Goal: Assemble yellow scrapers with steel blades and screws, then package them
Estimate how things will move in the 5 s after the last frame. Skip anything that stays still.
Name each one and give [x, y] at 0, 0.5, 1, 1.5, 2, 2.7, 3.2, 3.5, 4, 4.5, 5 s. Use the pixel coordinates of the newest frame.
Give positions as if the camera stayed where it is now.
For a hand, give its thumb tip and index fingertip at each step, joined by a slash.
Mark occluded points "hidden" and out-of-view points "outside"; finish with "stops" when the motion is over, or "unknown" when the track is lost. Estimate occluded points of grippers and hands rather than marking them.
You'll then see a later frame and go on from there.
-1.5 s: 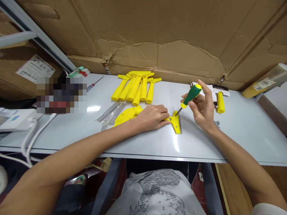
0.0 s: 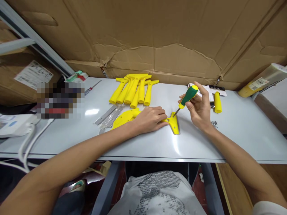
right hand: [185, 103]/[194, 83] [185, 105]/[193, 83] [178, 108]/[188, 87] [179, 106]/[195, 91] [177, 106]/[194, 94] [188, 101]/[201, 81] [188, 102]/[196, 81] [187, 103]/[195, 81] [186, 104]/[186, 85] [181, 105]/[188, 87] [179, 110]/[189, 90]

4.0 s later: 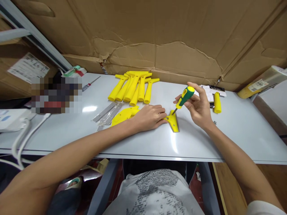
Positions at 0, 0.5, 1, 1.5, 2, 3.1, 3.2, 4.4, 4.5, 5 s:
green and yellow screwdriver: [183, 99] [185, 100] [186, 101] [187, 101] [184, 101] [185, 111] [184, 112] [186, 118] stops
assembled yellow scraper: [169, 119] [172, 122] [172, 121] [172, 122] [172, 122] [172, 122] [172, 123] [152, 87] stops
black and white packaging card: [208, 91] [208, 91] [208, 91] [208, 91] [208, 91] [208, 91] [208, 91] [181, 104] stops
left hand: [168, 121]/[161, 119] [171, 124]/[164, 122] [171, 124]/[164, 122] [170, 125]/[164, 121] [170, 125]/[165, 121] [170, 125]/[164, 121] [171, 125]/[164, 121] [143, 72]/[156, 81] [142, 72]/[156, 81] [140, 71]/[151, 80]
right hand: [187, 103]/[188, 85] [182, 104]/[190, 86] [179, 109]/[190, 90] [180, 106]/[191, 91] [179, 109]/[186, 88] [181, 106]/[182, 98] [184, 103]/[184, 96] [190, 92]/[188, 101] [190, 92]/[188, 101] [178, 123]/[178, 91]

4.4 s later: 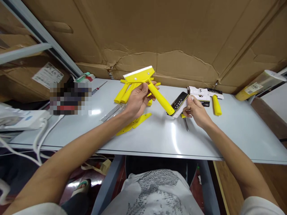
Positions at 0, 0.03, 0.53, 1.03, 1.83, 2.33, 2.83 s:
assembled yellow scraper: [154, 90] [154, 90] [153, 90] [155, 93] [158, 98] [174, 94] [173, 105]
black and white packaging card: [179, 105] [179, 105] [179, 105] [175, 104] [166, 112] [178, 102] [171, 96]
left hand: [146, 78]/[157, 85] [145, 78]/[157, 85] [144, 77]/[152, 84] [156, 89]/[155, 93] [162, 94]/[157, 103] [170, 108]/[168, 98] [166, 102]/[161, 91]
right hand: [187, 95]/[186, 102] [187, 95]/[186, 102] [176, 122]/[177, 94] [177, 110]/[173, 97] [167, 115]/[172, 103] [180, 102]/[185, 95] [174, 106]/[180, 93]

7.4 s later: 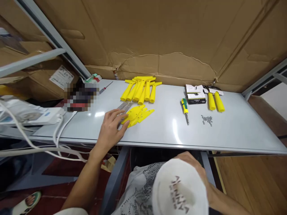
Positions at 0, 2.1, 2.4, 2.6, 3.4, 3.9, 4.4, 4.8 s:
tall cup of yellow drink: [180, 186] hidden hidden hidden [242, 87] stops
yellow scraper handle: [127, 91] [129, 85] [125, 85] [123, 85] [165, 29] [174, 98] [162, 119] [160, 124]
left hand: [128, 121]/[130, 116] [133, 84]/[127, 86] [128, 86]/[122, 83] [125, 86]/[121, 82] [162, 43]/[165, 38] [166, 98]/[173, 95] [158, 103]/[159, 102] [124, 104]/[117, 101]

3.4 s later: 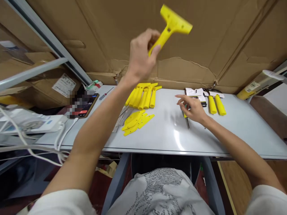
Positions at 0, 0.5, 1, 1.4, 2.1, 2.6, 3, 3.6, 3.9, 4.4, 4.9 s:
yellow scraper handle: [163, 37] [174, 103] [162, 124] [160, 129] [159, 126] [161, 124] stops
steel scraper blade: hidden hidden hidden hidden hidden [153, 97] [170, 110] [172, 113] stops
left hand: [161, 50]/[163, 45] [166, 103]/[173, 99] [158, 108]/[159, 107] [124, 109]/[118, 107] unknown
right hand: [182, 105]/[177, 99] [194, 100]/[190, 98] [183, 119]/[178, 120] [179, 123]/[178, 125] [180, 124]/[180, 125] [178, 117]/[175, 111] [175, 111]/[176, 111] [178, 115]/[175, 114] [175, 121]/[172, 114] [176, 118]/[175, 112] [179, 117]/[178, 112]

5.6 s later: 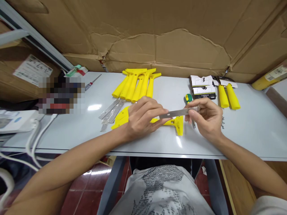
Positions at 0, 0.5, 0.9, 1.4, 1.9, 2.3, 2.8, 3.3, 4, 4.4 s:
yellow scraper handle: [168, 122] [172, 119] [172, 117] [168, 119] [166, 118] [149, 125] [149, 125] [149, 125] [149, 125] [169, 117]
steel scraper blade: [176, 113] [191, 112] [184, 114] [184, 115] [176, 116] [175, 117] [174, 117] [174, 116] [178, 122] [178, 122]
yellow clamp plate: hidden hidden hidden hidden [139, 115] [139, 115] [145, 113] [154, 104] [177, 114] [183, 107]
left hand: [171, 117]/[168, 112] [171, 122]/[172, 114] [172, 118]/[173, 112] [166, 118]/[179, 115] [163, 121]/[174, 116] [150, 109]/[150, 108] [147, 111]/[151, 106] [155, 98]/[152, 92] [168, 111]/[166, 103] [170, 125]/[175, 118]
right hand: [189, 110]/[191, 104] [188, 103]/[189, 94] [181, 109]/[182, 97] [181, 109]/[185, 100] [176, 117]/[174, 117] [175, 120]/[173, 117] [176, 119]/[172, 117] [176, 119]/[173, 117] [178, 114]/[177, 113] [181, 109]/[181, 103]

